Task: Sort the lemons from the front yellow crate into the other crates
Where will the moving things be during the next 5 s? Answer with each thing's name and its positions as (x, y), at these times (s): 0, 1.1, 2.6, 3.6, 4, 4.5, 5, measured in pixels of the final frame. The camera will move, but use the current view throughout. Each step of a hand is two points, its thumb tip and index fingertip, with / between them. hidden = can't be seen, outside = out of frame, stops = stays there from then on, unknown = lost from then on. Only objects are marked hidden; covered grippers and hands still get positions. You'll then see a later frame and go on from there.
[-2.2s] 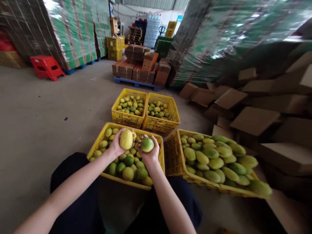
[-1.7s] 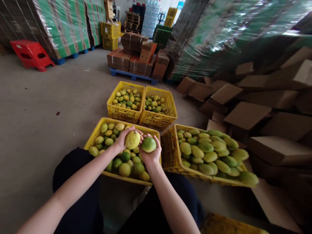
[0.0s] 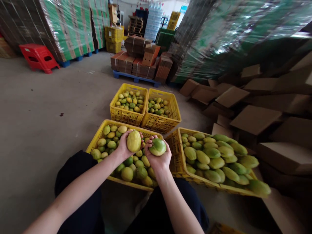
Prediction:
bumpy yellow lemon: (134, 141) (122, 139) (136, 144) (136, 145) (135, 142) (144, 145) (142, 148)
dark green lemon: (157, 147) (147, 136) (124, 135) (123, 142) (123, 136) (126, 137) (121, 134)
left hand: (132, 131)/(138, 131) (124, 128)/(126, 130) (122, 128)/(128, 127) (124, 130)/(129, 137) (122, 128)/(122, 126) (121, 124)/(130, 125) (118, 125)/(123, 126)
right hand: (161, 138)/(157, 136) (149, 135)/(145, 134) (128, 146)/(132, 137) (125, 150)/(134, 138) (138, 135)/(133, 137) (148, 133)/(140, 135) (148, 140)/(144, 140)

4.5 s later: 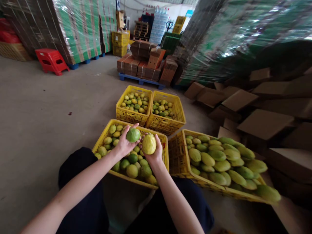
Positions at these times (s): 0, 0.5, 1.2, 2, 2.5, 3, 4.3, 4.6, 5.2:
bumpy yellow lemon: (149, 144) (148, 146) (150, 143) (154, 137) (149, 135) (153, 134) (172, 138) (165, 139) hidden
dark green lemon: (133, 135) (127, 132) (126, 132) (129, 128) (129, 129) (134, 127) (143, 104) hidden hidden
left hand: (129, 123)/(137, 124) (125, 124)/(129, 125) (123, 126)/(128, 124) (124, 121)/(131, 124) (124, 125)/(132, 124) (138, 130)/(132, 121) (134, 102)/(133, 103) (126, 136)/(122, 142) (117, 166)/(115, 162)
right hand: (154, 132)/(146, 134) (153, 139)/(149, 139) (156, 135)/(150, 133) (160, 132)/(153, 134) (152, 132)/(148, 131) (145, 137)/(154, 130) (178, 131)/(174, 132) (168, 131)/(166, 134) unknown

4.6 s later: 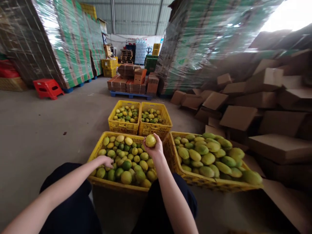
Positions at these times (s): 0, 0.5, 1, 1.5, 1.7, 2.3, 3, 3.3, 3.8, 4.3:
small yellow-green lemon: hidden hidden hidden hidden hidden (129, 144) (138, 143) (133, 141) stops
left hand: (117, 143)/(114, 149) (111, 175)/(110, 171) (111, 173)/(111, 169) (113, 170)/(113, 164) (120, 158)/(121, 153) (117, 171)/(113, 166) (114, 130)/(117, 135) (120, 130)/(125, 135) (120, 129)/(123, 133) (121, 130)/(121, 130)

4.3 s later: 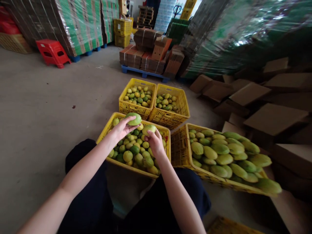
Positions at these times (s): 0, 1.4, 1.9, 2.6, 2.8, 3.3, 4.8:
large green lemon: (134, 119) (143, 126) (142, 126) (142, 134) (143, 134) (150, 133) (156, 132)
small yellow-green lemon: (149, 130) (154, 129) (154, 131) (141, 125) (138, 124) (140, 127) (144, 126)
left hand: (138, 117)/(137, 117) (145, 137)/(146, 120) (145, 121)/(147, 122) (142, 121)/(148, 124) (136, 116)/(141, 121) (141, 117)/(143, 124) (144, 123)/(147, 121)
right hand: (147, 129)/(149, 130) (150, 132)/(155, 124) (154, 129)/(151, 123) (133, 138)/(141, 126) (135, 138)/(143, 126) (142, 134)/(150, 124) (159, 127)/(153, 131)

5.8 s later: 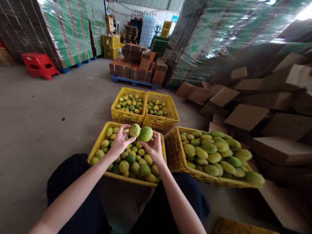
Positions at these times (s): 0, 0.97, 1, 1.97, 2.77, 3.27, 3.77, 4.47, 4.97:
large green lemon: (145, 134) (143, 139) (143, 138) (154, 145) (140, 152) (138, 190) hidden hidden hidden
left hand: (137, 138)/(131, 128) (138, 138)/(132, 131) (138, 138)/(133, 130) (137, 177)/(133, 174) (121, 133)/(123, 136) (110, 151)/(109, 145) stops
right hand: (140, 143)/(150, 132) (136, 143)/(143, 134) (137, 143)/(143, 133) (156, 134)/(152, 140) (137, 145)/(135, 148) (127, 181)/(124, 168) unknown

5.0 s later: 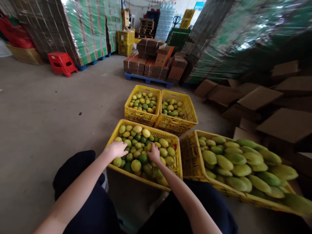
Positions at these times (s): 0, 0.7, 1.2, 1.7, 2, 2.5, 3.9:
small yellow lemon: (150, 147) (195, 153) (189, 149) (187, 142) (188, 140) (172, 139) (166, 138)
smooth pale yellow lemon: (146, 133) (146, 133) (146, 133) (157, 136) (164, 135) (151, 128) (149, 132)
right hand: (146, 151)/(148, 143) (193, 143)/(195, 144) (189, 142)/(188, 142) (193, 141)/(189, 137) (192, 134)/(189, 136) (175, 137)/(172, 135) (171, 140)/(169, 135)

